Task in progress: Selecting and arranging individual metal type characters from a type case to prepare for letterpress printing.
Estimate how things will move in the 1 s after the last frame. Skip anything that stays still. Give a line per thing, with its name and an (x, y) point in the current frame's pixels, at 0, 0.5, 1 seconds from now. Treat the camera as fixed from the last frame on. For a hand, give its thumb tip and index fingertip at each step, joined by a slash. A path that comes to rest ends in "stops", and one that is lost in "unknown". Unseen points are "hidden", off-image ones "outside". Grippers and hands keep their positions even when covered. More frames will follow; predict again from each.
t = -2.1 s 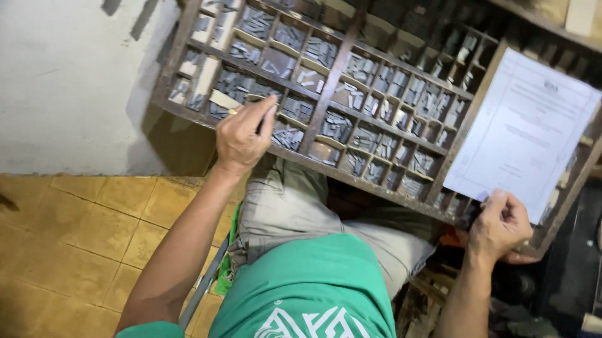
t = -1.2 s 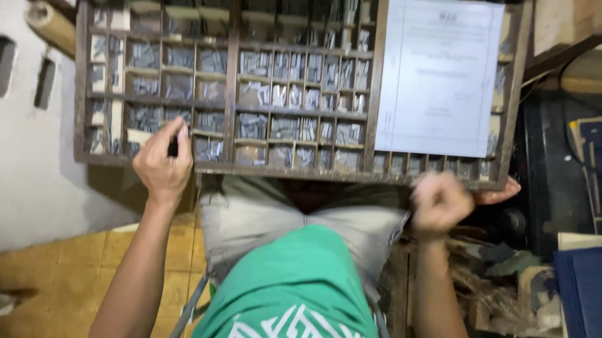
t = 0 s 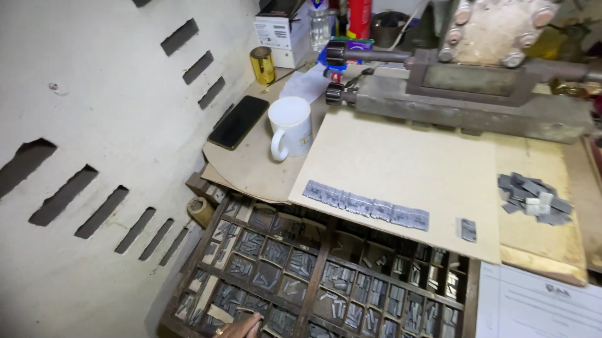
right hand: (351, 207)/(348, 209) (369, 264)/(364, 263) (361, 303)/(356, 301)

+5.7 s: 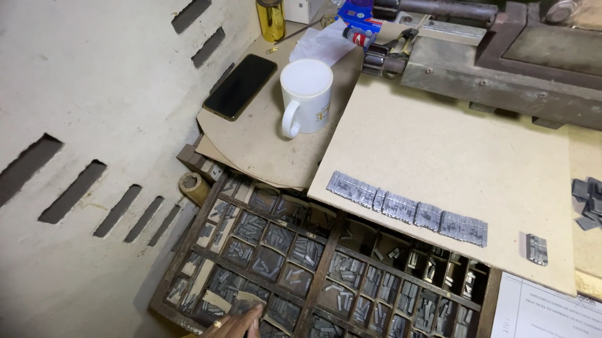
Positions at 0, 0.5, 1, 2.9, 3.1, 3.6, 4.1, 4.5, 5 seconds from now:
left hand: (257, 321)/(261, 302) (255, 315)/(257, 302) (256, 324)/(259, 313) (278, 244)/(286, 235) (274, 233)/(287, 215) (233, 288)/(238, 273) (222, 286)/(226, 277) (224, 290)/(227, 278) (222, 298)/(227, 287)

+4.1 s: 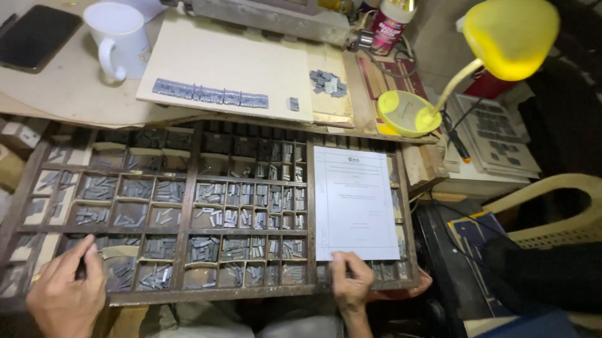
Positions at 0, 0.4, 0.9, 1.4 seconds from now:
right hand: (335, 256)/(327, 263) (344, 254)/(336, 256) (341, 253)/(337, 253) (287, 240)/(286, 232)

